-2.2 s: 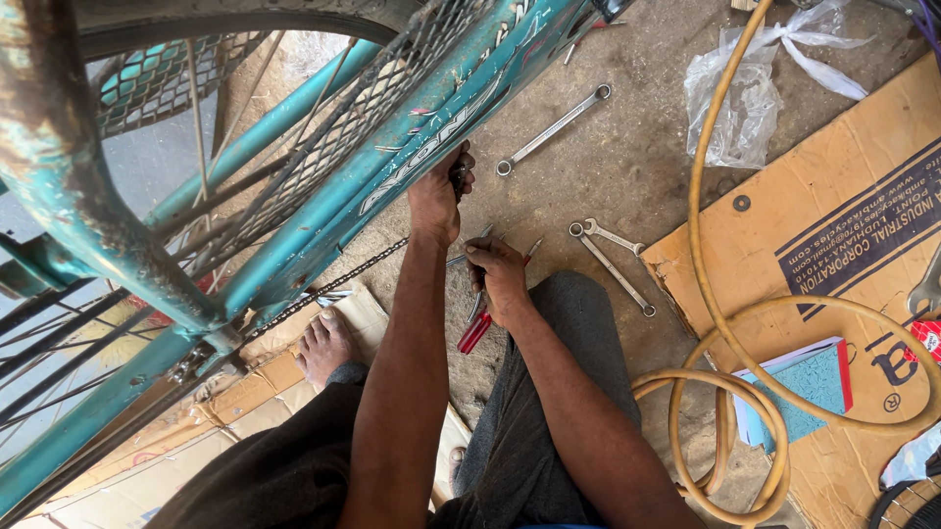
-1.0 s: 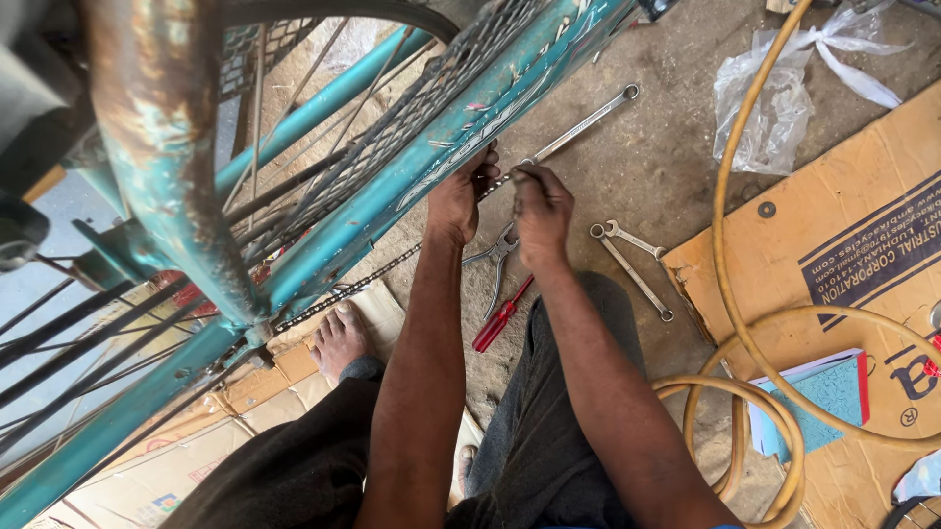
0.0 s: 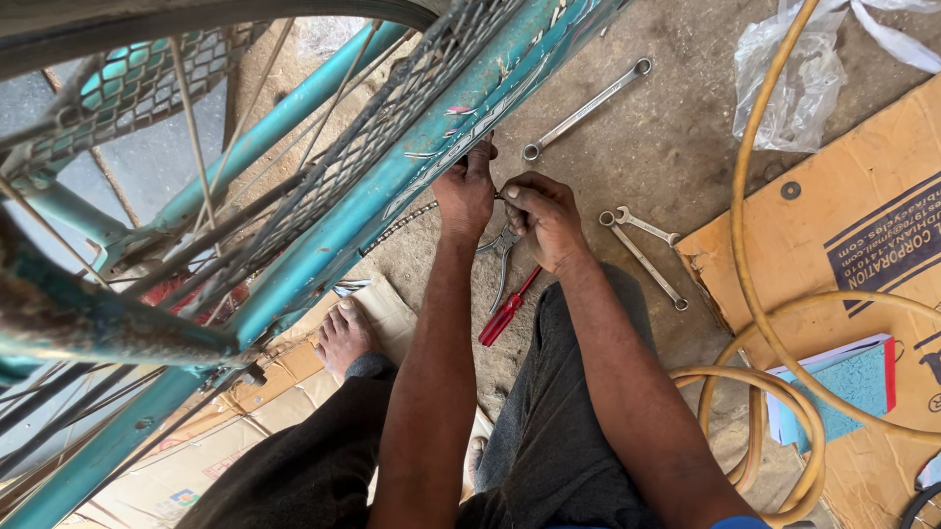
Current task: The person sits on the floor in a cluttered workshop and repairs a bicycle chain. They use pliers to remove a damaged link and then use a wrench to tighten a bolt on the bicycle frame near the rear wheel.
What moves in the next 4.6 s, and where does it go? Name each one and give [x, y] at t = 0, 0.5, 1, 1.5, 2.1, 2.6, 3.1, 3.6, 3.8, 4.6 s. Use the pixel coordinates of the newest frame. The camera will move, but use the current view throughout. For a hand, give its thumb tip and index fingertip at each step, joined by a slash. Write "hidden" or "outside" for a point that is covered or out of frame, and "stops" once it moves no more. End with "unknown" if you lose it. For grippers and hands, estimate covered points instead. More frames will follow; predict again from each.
bicycle chain: [400, 225] [400, 226] [394, 248] [392, 249] [389, 260] [394, 252] [397, 246] [401, 242] [395, 246] [353, 456]
left hand: [483, 137]/[487, 138] [482, 138]/[489, 143] [480, 135]/[488, 139] [478, 135]/[485, 137] [474, 137]/[485, 139] [480, 136]/[488, 138] [477, 148]/[498, 155] [496, 170]/[496, 157] [505, 200]/[506, 184] outside/[240, 491]
right hand: [514, 193]/[509, 193] [541, 171]/[536, 177] [526, 184]/[523, 189] [529, 172]/[523, 174] [511, 178]/[509, 172] [525, 167]/[518, 159] [526, 168]/[520, 158] [535, 178]/[531, 153] [545, 176]/[541, 149] [429, 327]/[423, 322]

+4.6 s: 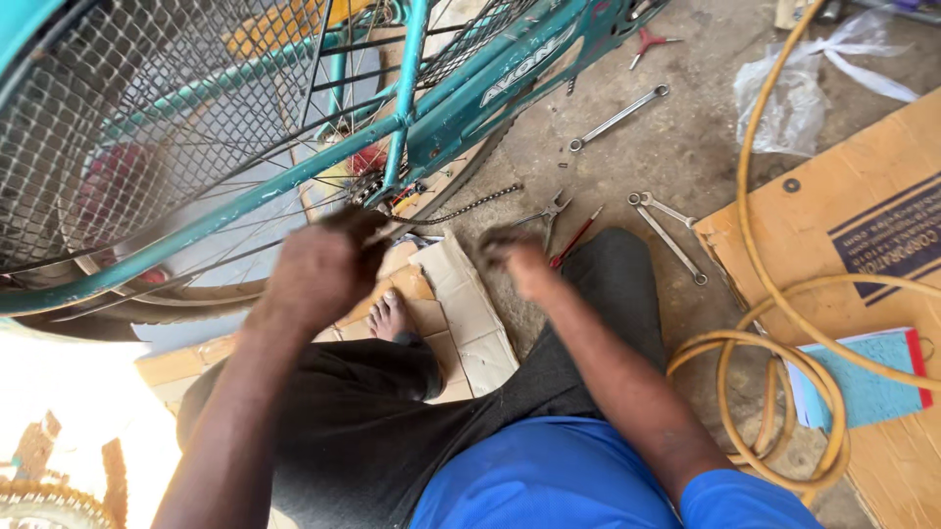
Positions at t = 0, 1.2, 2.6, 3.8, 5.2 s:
bicycle chain: [448, 216] [415, 234] [428, 233] [425, 222] [371, 197]
left hand: [384, 243]/[385, 220] [327, 214]/[324, 210] [374, 193]/[358, 186] [360, 183]/[357, 173] [356, 196]/[354, 168]
right hand: [488, 248]/[484, 243] [463, 305]/[461, 300] [530, 233]/[531, 224] [458, 317]/[447, 315] [386, 190]/[383, 177]

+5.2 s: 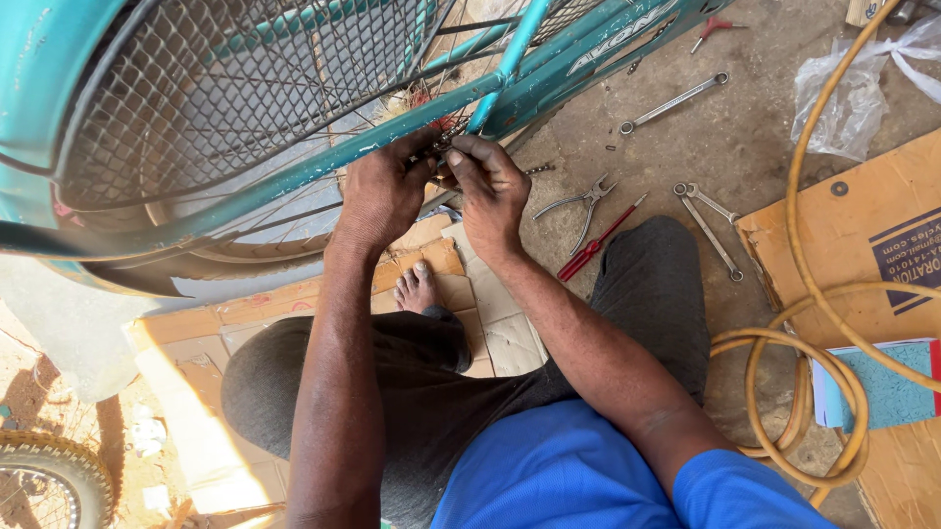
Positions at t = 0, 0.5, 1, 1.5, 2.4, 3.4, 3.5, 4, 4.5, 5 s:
bicycle chain: [444, 165] [440, 157] [441, 159] [448, 149] [504, 180] [488, 167] [489, 168] [484, 184] [455, 179] [447, 167]
small chain link piece: [610, 147] [610, 147] [610, 147] [610, 147] [610, 147] [612, 137] [609, 151] [528, 182] [470, 146] [446, 141]
left hand: [432, 162]/[430, 131] [433, 160]/[437, 133] [434, 158]/[434, 131] [440, 149]/[437, 133] [437, 138]/[437, 120] [448, 150]/[446, 147] [447, 150]/[448, 152] [445, 139]/[445, 124] [437, 160]/[435, 125] [441, 156]/[438, 128]
right hand: [459, 158]/[456, 143] [455, 148]/[451, 137] [453, 148]/[454, 142] [453, 168]/[447, 142] [591, 207]/[588, 200] [606, 160]/[605, 149] [604, 164]/[601, 155] [520, 188]/[519, 179] [476, 150]/[470, 140] [459, 146]/[454, 132]

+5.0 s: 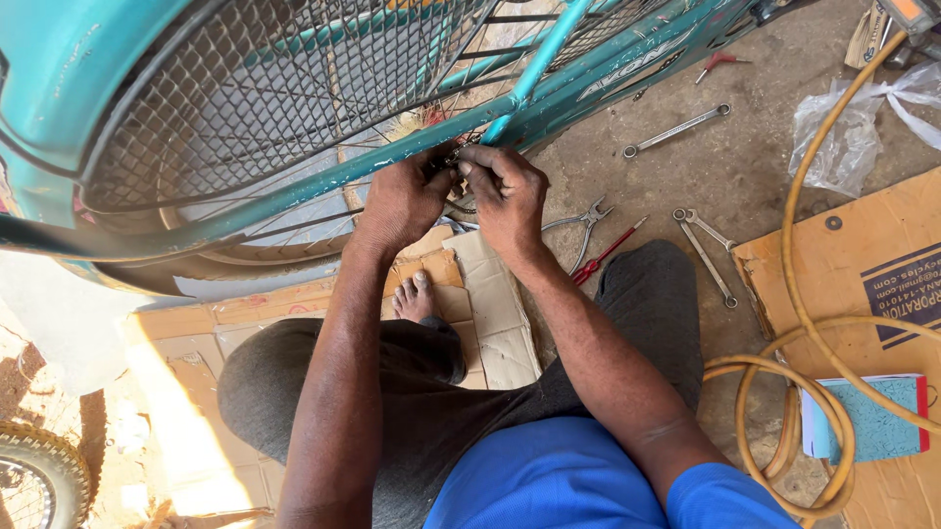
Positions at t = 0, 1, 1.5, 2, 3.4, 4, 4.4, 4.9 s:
bicycle chain: [456, 184] [458, 179] [476, 203] [492, 199] [471, 202] [472, 205] [476, 208] [469, 206]
metal pliers: [588, 219] [588, 219] [588, 219] [577, 218] [495, 192] [496, 195] [501, 195] [493, 191]
right hand: [469, 164]/[465, 150] [475, 163]/[472, 147] [514, 197]/[516, 181] [568, 221]/[591, 215] [532, 231]/[497, 221] [515, 226]/[494, 223] [525, 223]/[498, 226] [521, 197]/[495, 222]

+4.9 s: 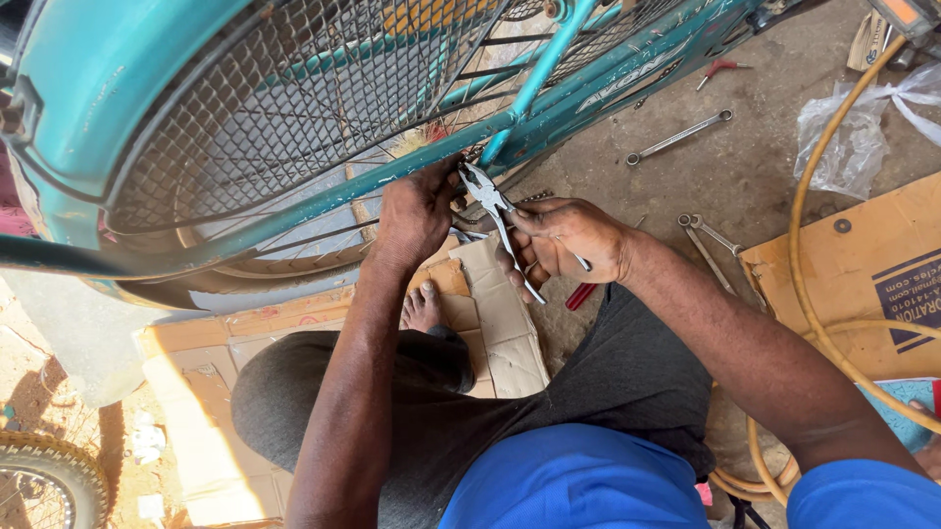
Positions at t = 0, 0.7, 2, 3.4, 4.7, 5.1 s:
bicycle chain: [470, 217] [478, 223] [463, 225] [483, 226] [532, 187] [530, 196]
metal pliers: [493, 203] [519, 246] [570, 276] stops
left hand: [452, 178]/[459, 150] [436, 185]/[452, 153] [538, 207]/[536, 194] [584, 190]/[588, 186] [628, 192]/[633, 178] [635, 194]/[630, 181]
right hand: [520, 208]/[496, 233] [520, 273]/[503, 257] [568, 219]/[567, 212] [582, 196]/[589, 173] [645, 186]/[636, 184] [651, 185]/[642, 183]

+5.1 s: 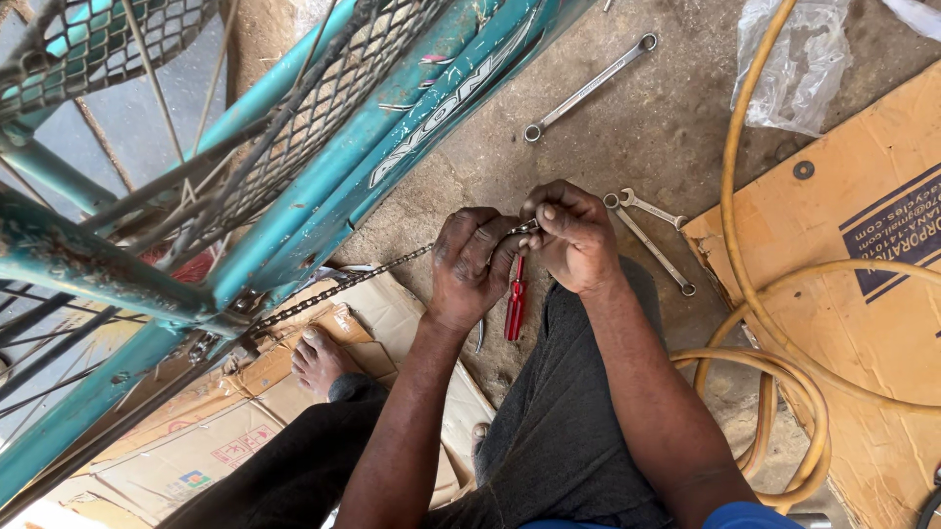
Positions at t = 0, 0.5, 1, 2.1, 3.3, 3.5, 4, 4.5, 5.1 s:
bicycle chain: [379, 270] [374, 276] [377, 281] hidden [308, 351] [322, 356] [325, 359] hidden hidden
left hand: [526, 238]/[514, 224] [516, 223]/[511, 204] [512, 218]/[510, 199] [494, 211]/[499, 200] [495, 290]/[506, 272] [489, 279]/[500, 255] [483, 276]/[502, 254] [480, 245]/[486, 234] [505, 278]/[505, 258]
right hand: [549, 212]/[538, 207] [533, 218]/[527, 207] [524, 220]/[526, 215] [520, 219]/[521, 199] [507, 274]/[496, 270] [511, 268]/[499, 266] [503, 265]/[492, 266] [510, 269]/[500, 247] [521, 268]/[512, 257]

